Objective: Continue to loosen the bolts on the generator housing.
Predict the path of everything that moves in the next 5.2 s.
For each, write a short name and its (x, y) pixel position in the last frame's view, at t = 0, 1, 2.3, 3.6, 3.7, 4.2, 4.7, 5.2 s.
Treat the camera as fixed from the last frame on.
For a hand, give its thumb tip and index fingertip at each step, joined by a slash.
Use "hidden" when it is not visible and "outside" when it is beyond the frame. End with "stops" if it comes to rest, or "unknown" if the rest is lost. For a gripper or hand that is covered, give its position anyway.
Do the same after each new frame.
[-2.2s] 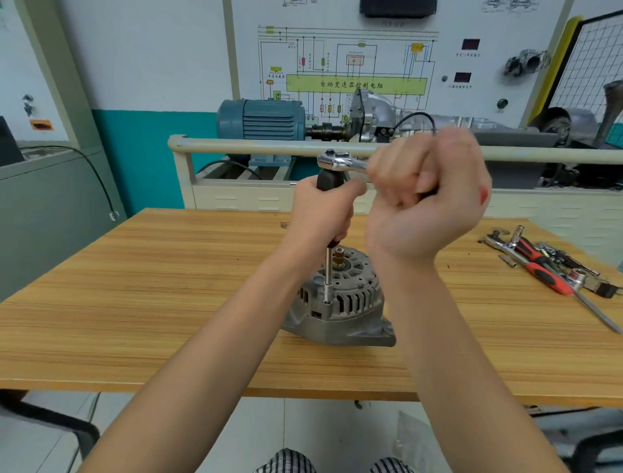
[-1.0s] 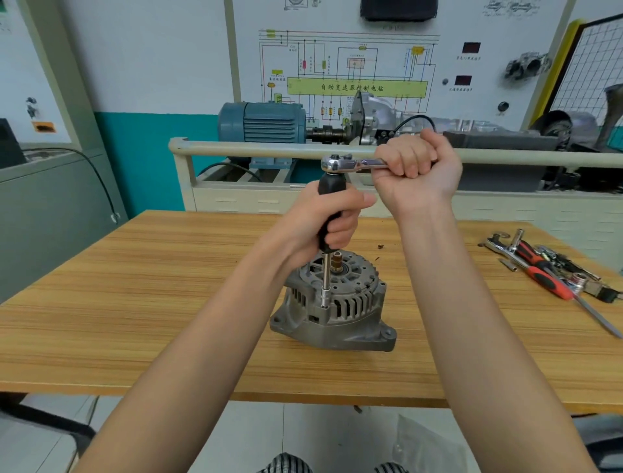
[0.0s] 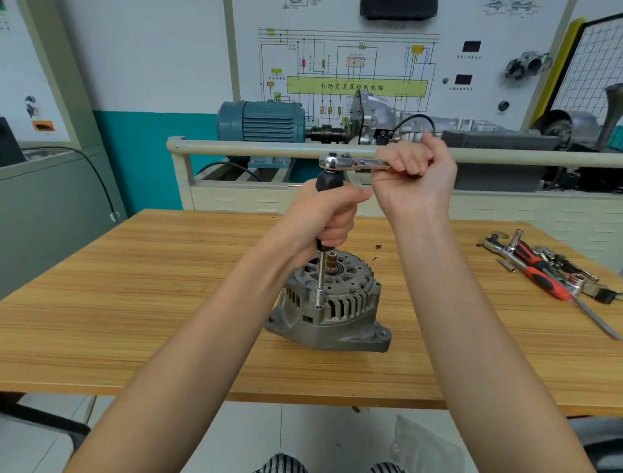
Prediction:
left hand: (367, 196)/(334, 210) (356, 200)/(330, 206) (366, 197)/(336, 210) (356, 191)/(324, 206) (352, 190)/(325, 202) (363, 203)/(342, 213) (354, 198)/(331, 208) (363, 187)/(342, 199)
right hand: (418, 134)/(433, 163) (424, 127)/(442, 158) (437, 120)/(439, 176) (413, 129)/(433, 154) (424, 122)/(438, 157) (427, 116)/(444, 155) (439, 118)/(441, 174) (411, 125)/(433, 150)

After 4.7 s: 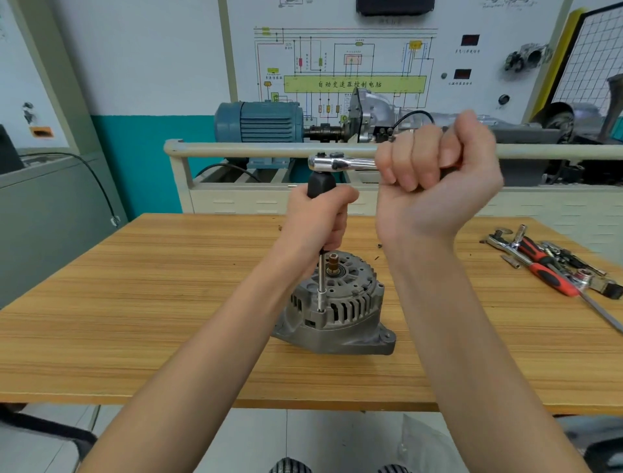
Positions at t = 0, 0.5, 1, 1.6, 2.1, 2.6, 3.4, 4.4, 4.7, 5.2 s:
ratchet wrench with red and black handle: (370, 165) (363, 159) (352, 169) (370, 162) (372, 161) (364, 165) (375, 167) (357, 166) (375, 163) (373, 161)
black-handled socket driver: (322, 249) (320, 239) (321, 278) (322, 243) (320, 241) (321, 275) (323, 249) (323, 267) (324, 241) (323, 246)
left hand: (353, 198)/(331, 209) (363, 187)/(341, 201) (346, 183)/(331, 194) (359, 190)/(328, 203) (358, 193)/(338, 200) (344, 190)/(325, 196) (356, 197)/(332, 210) (343, 188)/(331, 194) (362, 194)/(338, 197) (352, 192)/(330, 200)
right hand: (440, 114)/(444, 172) (411, 122)/(434, 148) (421, 121)/(427, 160) (418, 125)/(441, 156) (433, 114)/(450, 159) (431, 112)/(443, 164) (439, 124)/(453, 171) (425, 119)/(432, 168) (443, 109)/(450, 165) (432, 120)/(448, 156)

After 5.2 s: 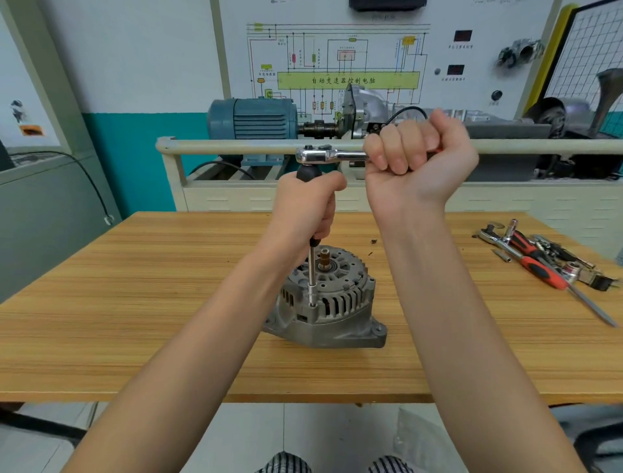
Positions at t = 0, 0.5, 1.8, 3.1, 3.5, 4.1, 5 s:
black-handled socket driver: (312, 241) (312, 235) (313, 237) (312, 264) (306, 234) (313, 259) (314, 258)
left hand: (341, 187)/(318, 195) (353, 190)/(332, 194) (350, 188)/(319, 201) (330, 178)/(314, 183) (346, 187)/(325, 197) (338, 188)/(319, 193) (338, 185)/(321, 190)
right hand: (418, 115)/(432, 150) (419, 104)/(435, 146) (399, 121)/(418, 148) (410, 104)/(423, 154) (400, 104)/(420, 138) (423, 111)/(431, 159) (412, 99)/(423, 142)

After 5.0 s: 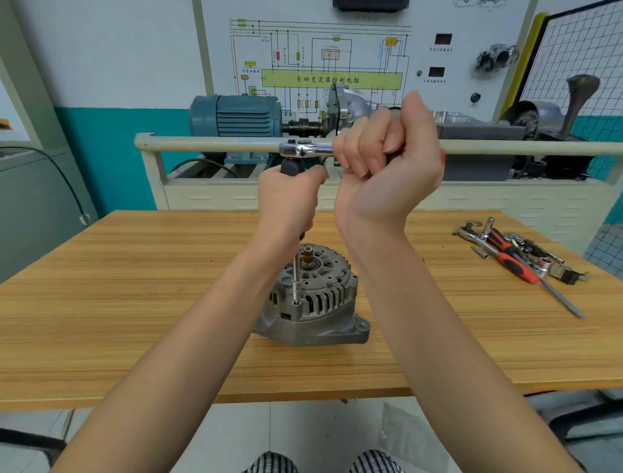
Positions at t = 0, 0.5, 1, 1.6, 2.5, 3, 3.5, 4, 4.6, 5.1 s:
black-handled socket driver: (297, 256) (291, 234) (296, 260) (296, 233) (296, 234) (296, 265) (296, 235) (297, 261) (294, 237) (294, 232)
left hand: (320, 182)/(303, 187) (336, 187)/(312, 206) (316, 188)/(304, 192) (336, 181)/(299, 195) (340, 191)/(300, 202) (319, 185)/(301, 187) (336, 185)/(302, 195) (322, 187)/(308, 191) (322, 182)/(296, 193) (336, 187)/(312, 196)
right hand: (390, 97)/(401, 140) (372, 110)/(394, 134) (386, 94)/(398, 139) (384, 116)/(403, 141) (374, 120)/(394, 147) (389, 103)/(398, 143) (380, 117)/(398, 144) (397, 99)/(412, 141) (392, 106)/(405, 139) (391, 107)/(411, 137)

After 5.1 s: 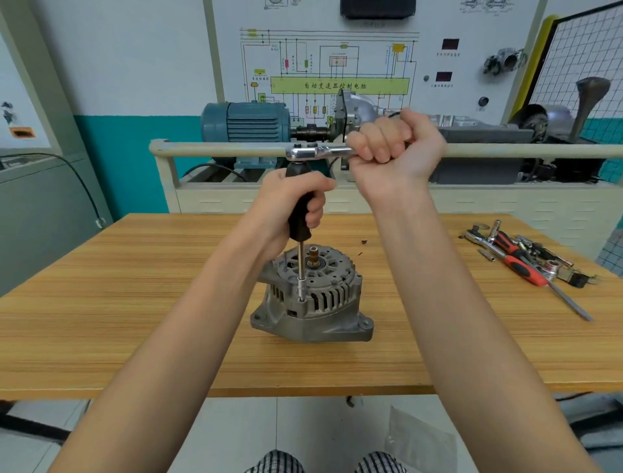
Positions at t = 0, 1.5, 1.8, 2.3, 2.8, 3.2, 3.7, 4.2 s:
ratchet wrench with red and black handle: (346, 151) (344, 156) (342, 149) (346, 154) (339, 150) (339, 152) (339, 150) (319, 152)
black-handled socket driver: (300, 231) (302, 268) (298, 230) (303, 255) (299, 231) (301, 239) (299, 230) (299, 261)
left hand: (339, 188)/(316, 197) (329, 189)/(313, 191) (336, 188)/(312, 199) (325, 186)/(311, 190) (339, 191)/(315, 200) (319, 186)/(303, 192) (338, 182)/(314, 195) (312, 180)/(292, 186)
right hand: (392, 112)/(410, 140) (406, 110)/(406, 167) (390, 107)/(409, 136) (401, 114)/(410, 154) (378, 111)/(400, 139) (392, 111)/(401, 149) (377, 116)/(398, 141) (375, 103)/(380, 156)

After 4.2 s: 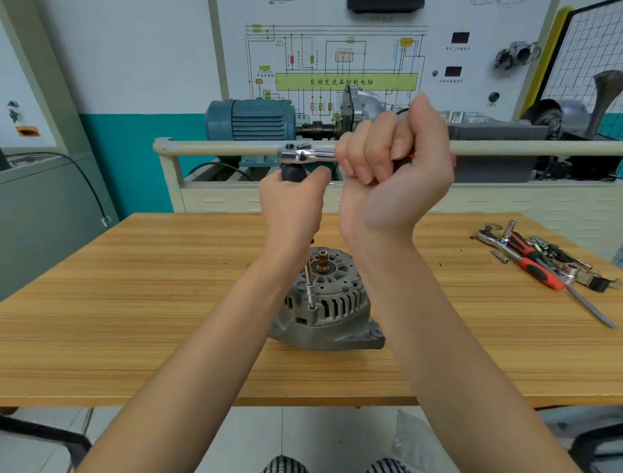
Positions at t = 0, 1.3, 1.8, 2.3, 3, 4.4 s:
ratchet wrench with red and black handle: (333, 154) (356, 152) (362, 159) (353, 149) (356, 150) (345, 158)
black-handled socket driver: (309, 268) (312, 237) (313, 279) (311, 239) (311, 237) (313, 262)
left hand: (322, 182)/(302, 189) (359, 197)/(328, 205) (336, 188)/(322, 190) (356, 187)/(314, 208) (359, 188)/(321, 200) (337, 182)/(319, 192)
right hand: (395, 100)/(403, 159) (394, 119)/(417, 148) (429, 114)/(433, 174) (393, 111)/(419, 138) (400, 115)/(423, 140) (411, 105)/(419, 153)

